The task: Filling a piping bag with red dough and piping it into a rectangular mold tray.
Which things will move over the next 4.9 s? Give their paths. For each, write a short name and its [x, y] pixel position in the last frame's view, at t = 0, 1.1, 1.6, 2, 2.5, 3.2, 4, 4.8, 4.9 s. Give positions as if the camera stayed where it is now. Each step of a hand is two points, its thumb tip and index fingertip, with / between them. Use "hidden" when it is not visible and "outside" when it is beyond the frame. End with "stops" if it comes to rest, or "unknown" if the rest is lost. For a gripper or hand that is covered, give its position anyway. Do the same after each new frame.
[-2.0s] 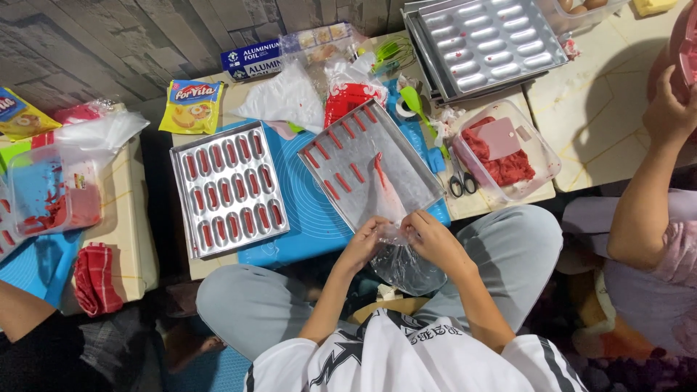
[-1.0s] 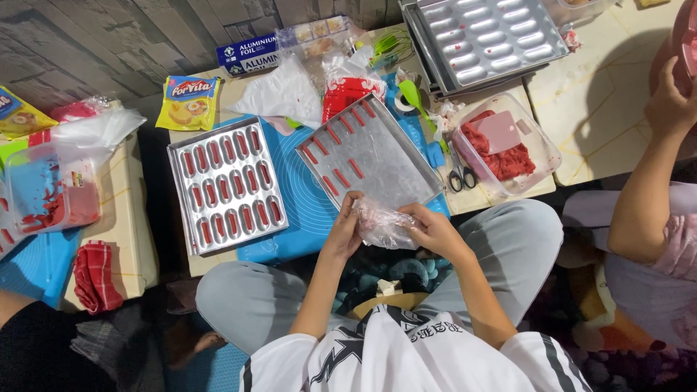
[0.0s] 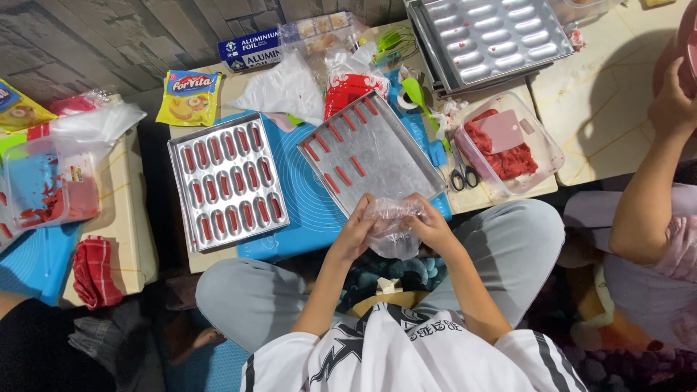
left hand: [375, 218]/[375, 210] [376, 210]/[374, 194] [369, 206]/[372, 191] [382, 215]/[384, 196] [372, 205]/[377, 195] [377, 211]/[379, 197] [379, 212]/[384, 200] [376, 203]/[374, 192] [372, 207]/[378, 195]
right hand: [402, 216]/[401, 207] [409, 198]/[405, 192] [404, 219]/[403, 212] [417, 201]/[412, 195] [401, 211]/[402, 208] [403, 201]/[408, 195] [408, 196]/[412, 188] [407, 202]/[408, 201] [407, 200]/[408, 200]

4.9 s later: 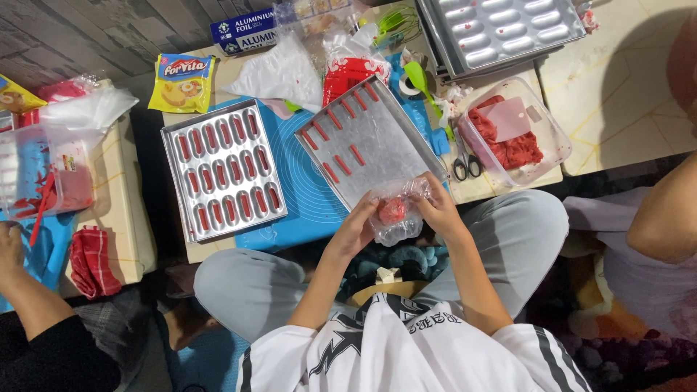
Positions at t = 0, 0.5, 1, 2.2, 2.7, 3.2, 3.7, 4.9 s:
clear plastic piping bag: [394, 213] [392, 214] [386, 206] [434, 185] [431, 188] stops
pink dough scraper: [507, 120] [507, 120] [507, 120] [501, 113] [504, 113] [509, 116] [507, 113] [486, 106]
left hand: [373, 199]/[378, 186] [371, 199]/[381, 199] [355, 193]/[371, 192] [419, 162]/[430, 167] [417, 165]/[426, 170] [411, 167]/[419, 172] stops
right hand: [408, 191]/[410, 191] [407, 193]/[407, 192] [434, 186]/[433, 179] [516, 106]/[515, 99] [525, 107]/[520, 102] [533, 107]/[528, 102] [530, 108]/[527, 96] [472, 123]/[499, 101]

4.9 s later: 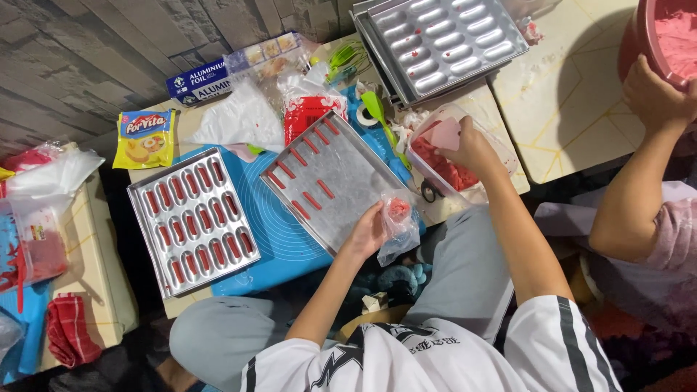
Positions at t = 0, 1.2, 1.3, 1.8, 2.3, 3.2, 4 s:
clear plastic piping bag: [399, 223] [389, 223] [390, 222] [395, 219] [400, 187] stops
pink dough scraper: [445, 135] [459, 145] [460, 146] [448, 148] [443, 143] [438, 135] [445, 129]
left hand: [382, 198]/[388, 206] [372, 199]/[380, 205] [371, 199]/[380, 205] [383, 192]/[384, 201] [390, 161]/[398, 168] [387, 150]/[393, 160] [387, 158]/[393, 166]
right hand: [436, 151]/[460, 126] [451, 155]/[477, 143] [447, 158]/[475, 143] [446, 148]/[464, 135] [452, 128]/[453, 125] [419, 154]/[444, 127] [435, 141]/[451, 125]

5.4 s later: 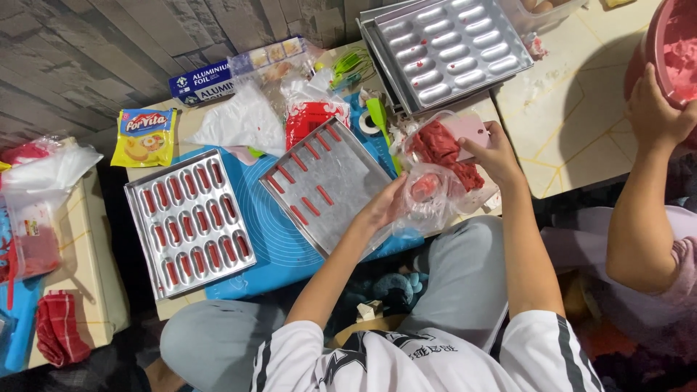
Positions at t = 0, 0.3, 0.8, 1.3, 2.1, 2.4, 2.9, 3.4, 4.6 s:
clear plastic piping bag: [426, 196] [390, 201] [353, 211] [343, 229] [332, 228] [343, 224] [352, 223] [361, 218] [355, 232]
pink dough scraper: [465, 133] [477, 131] [427, 189] [395, 225] [380, 235] [373, 240] [390, 223] [405, 206] [353, 247]
lump of red dough: [436, 143] [442, 135] [390, 197] [365, 238] [356, 251] [350, 253] [360, 231] [370, 216] [352, 243]
left hand: [405, 172]/[420, 176] [358, 185]/[374, 185] [327, 200]/[339, 208] [331, 234]/[338, 205] [338, 239]/[346, 224] [339, 232]/[349, 215] [360, 251]/[377, 236] [374, 268]/[391, 248] [348, 247]/[356, 238]
right hand: [460, 135]/[476, 128] [473, 130]/[486, 123] [422, 193]/[437, 179] [396, 223]/[405, 216] [379, 235]/[392, 238] [373, 239]/[386, 246] [397, 217]/[400, 221] [417, 199]/[420, 201] [363, 250]/[373, 261]

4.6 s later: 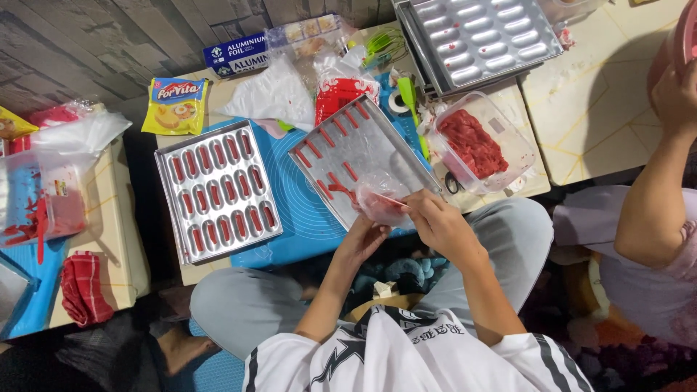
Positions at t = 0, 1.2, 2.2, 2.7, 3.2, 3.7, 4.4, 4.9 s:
clear plastic piping bag: [378, 201] [390, 210] [397, 250] [364, 225] [353, 215] [383, 215] [352, 213] [342, 192]
pink dough scraper: [390, 201] [413, 207] [483, 169] stops
lump of red dough: [381, 206] [391, 212] [393, 253] [360, 219] [327, 203] [373, 213] [346, 210] [340, 190]
left hand: [371, 215]/[378, 208] [360, 213]/[387, 198] [362, 217]/[390, 227] [329, 221]/[356, 221] [299, 185]/[310, 181] [379, 254]/[390, 259] [343, 217]/[350, 193] [341, 197]/[336, 186]
right hand: [402, 203]/[410, 214] [439, 213]/[432, 213] [385, 223]/[381, 216] [385, 204]/[392, 209] [405, 192]/[397, 209] [389, 184]/[353, 202] [371, 212]/[359, 212] [354, 182]/[344, 183]

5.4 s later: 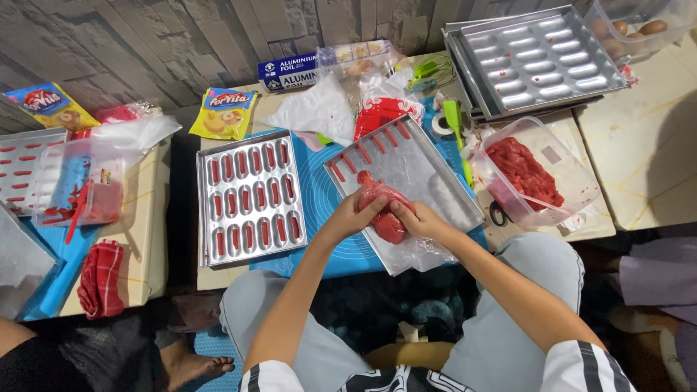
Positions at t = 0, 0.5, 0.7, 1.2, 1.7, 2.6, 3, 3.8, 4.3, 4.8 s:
clear plastic piping bag: [388, 216] [389, 229] [390, 229] [370, 214] [381, 209] [384, 201] [388, 203] [388, 210] [391, 216] [396, 220]
lump of red dough: [386, 213] [384, 220] [386, 222] [367, 208] [377, 202] [383, 197] [387, 199] [387, 209] [391, 215] [396, 220]
left hand: [386, 195]/[382, 201] [382, 208]/[380, 213] [374, 190]/[384, 203] [355, 174]/[365, 168] [379, 185]/[387, 185] [389, 197]/[392, 207] [384, 193]/[391, 203] [384, 191]/[391, 206] [381, 195]/[394, 198] [388, 203]/[399, 215]
right hand: [386, 203]/[397, 230] [413, 185]/[375, 215] [407, 184]/[375, 233] [379, 242]/[378, 242] [387, 226]/[389, 235] [387, 205]/[400, 230] [388, 201]/[404, 228] [390, 205]/[399, 224] [393, 203]/[398, 223] [394, 200]/[398, 219]

